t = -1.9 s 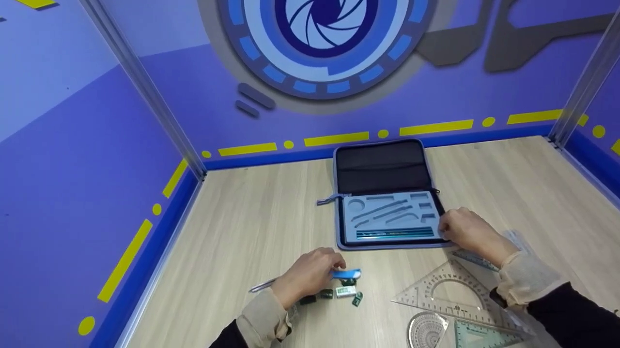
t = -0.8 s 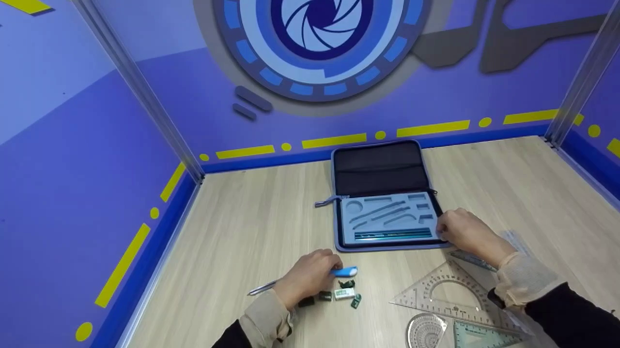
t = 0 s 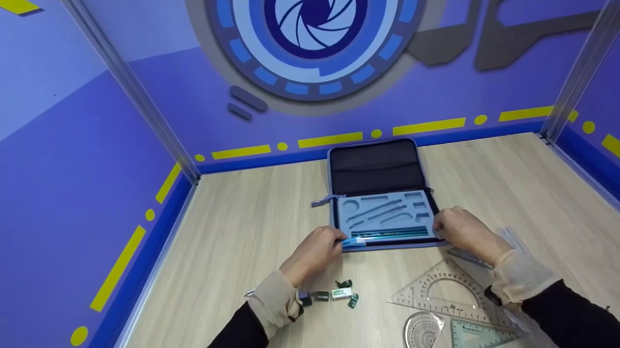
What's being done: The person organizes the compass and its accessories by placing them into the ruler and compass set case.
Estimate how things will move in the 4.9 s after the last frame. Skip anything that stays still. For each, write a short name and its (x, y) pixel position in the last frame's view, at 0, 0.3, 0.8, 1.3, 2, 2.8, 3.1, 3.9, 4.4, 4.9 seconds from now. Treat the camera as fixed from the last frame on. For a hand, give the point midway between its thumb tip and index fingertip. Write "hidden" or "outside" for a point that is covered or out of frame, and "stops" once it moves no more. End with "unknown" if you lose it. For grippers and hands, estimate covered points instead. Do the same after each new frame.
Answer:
small blue plastic case: (354, 242) (371, 224) (390, 210) (398, 214) (400, 218) (401, 217) (402, 218) (395, 219) stops
left hand: (347, 244) (364, 226) (384, 215) (391, 214) (394, 218) (394, 220) (394, 223) (367, 235) (334, 255) (293, 275)

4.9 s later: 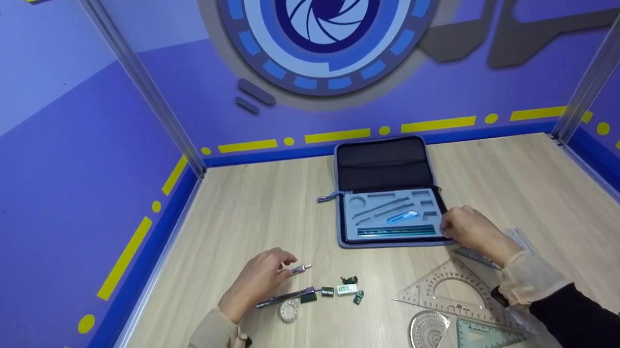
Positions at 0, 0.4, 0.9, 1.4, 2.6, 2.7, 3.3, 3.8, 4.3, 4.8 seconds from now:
silver pointed divider compass: (293, 272) (284, 275) (287, 274) (290, 272) (322, 226) (329, 218) (370, 201) (386, 202) (398, 206) (398, 207)
left hand: (298, 270) (287, 278) (287, 280) (284, 279) (314, 237) (321, 230) (358, 213) (379, 213) (390, 216) (392, 217)

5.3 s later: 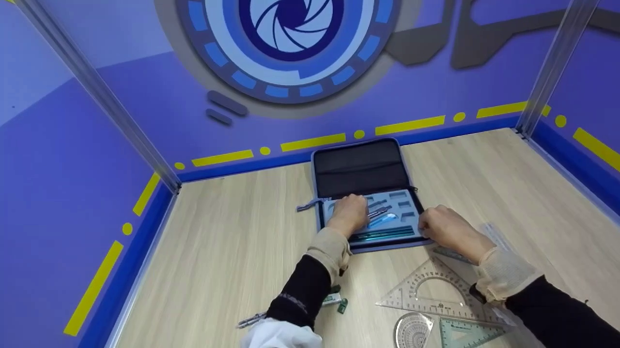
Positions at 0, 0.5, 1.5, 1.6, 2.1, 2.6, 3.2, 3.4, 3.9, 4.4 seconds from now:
silver drawing compass: (252, 319) (252, 319) (252, 319) (252, 319) (252, 319) (252, 319) (254, 333) (260, 331) (265, 328) (263, 324)
left hand: (369, 221) (367, 218) (324, 240) (319, 244) (282, 286) (266, 310) (271, 314) stops

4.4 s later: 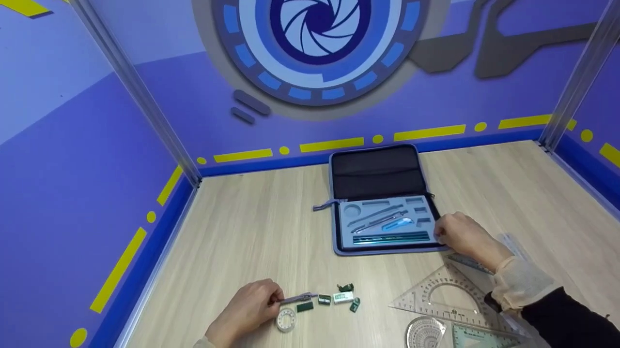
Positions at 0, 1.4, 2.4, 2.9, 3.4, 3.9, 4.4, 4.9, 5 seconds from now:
silver drawing compass: (293, 299) (338, 226) (371, 212) (379, 214) (380, 214) (382, 212) (378, 214) stops
left hand: (283, 307) (329, 232) (368, 216) (374, 217) (375, 217) (369, 217) (369, 218) (353, 224) (351, 227)

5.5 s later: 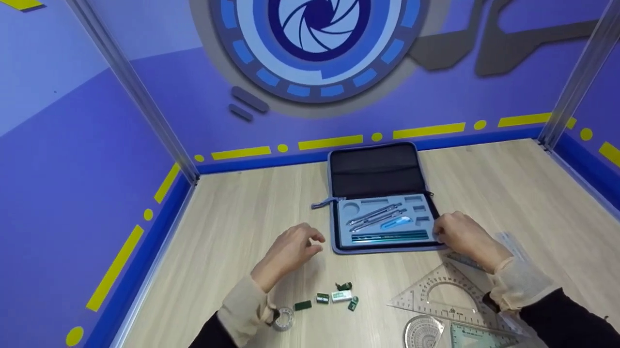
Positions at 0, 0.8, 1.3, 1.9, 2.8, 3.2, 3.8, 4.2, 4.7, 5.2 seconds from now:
small clear tape roll: (283, 318) (283, 318) (287, 315) (287, 314) (286, 296) (313, 271) (337, 232) (344, 212) (350, 205) (352, 207)
left hand: (326, 249) (298, 308) (298, 317) (297, 321) (294, 301) (324, 276) (347, 237) (354, 217) (353, 206) (356, 208)

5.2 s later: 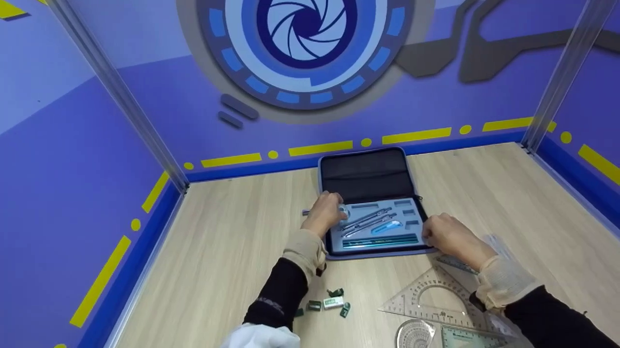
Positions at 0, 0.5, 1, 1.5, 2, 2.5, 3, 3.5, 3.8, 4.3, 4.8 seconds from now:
left hand: (347, 213) (349, 216) (348, 217) (345, 212) (334, 220) (317, 250) (305, 291) (305, 316) (305, 319) (305, 318) (298, 318)

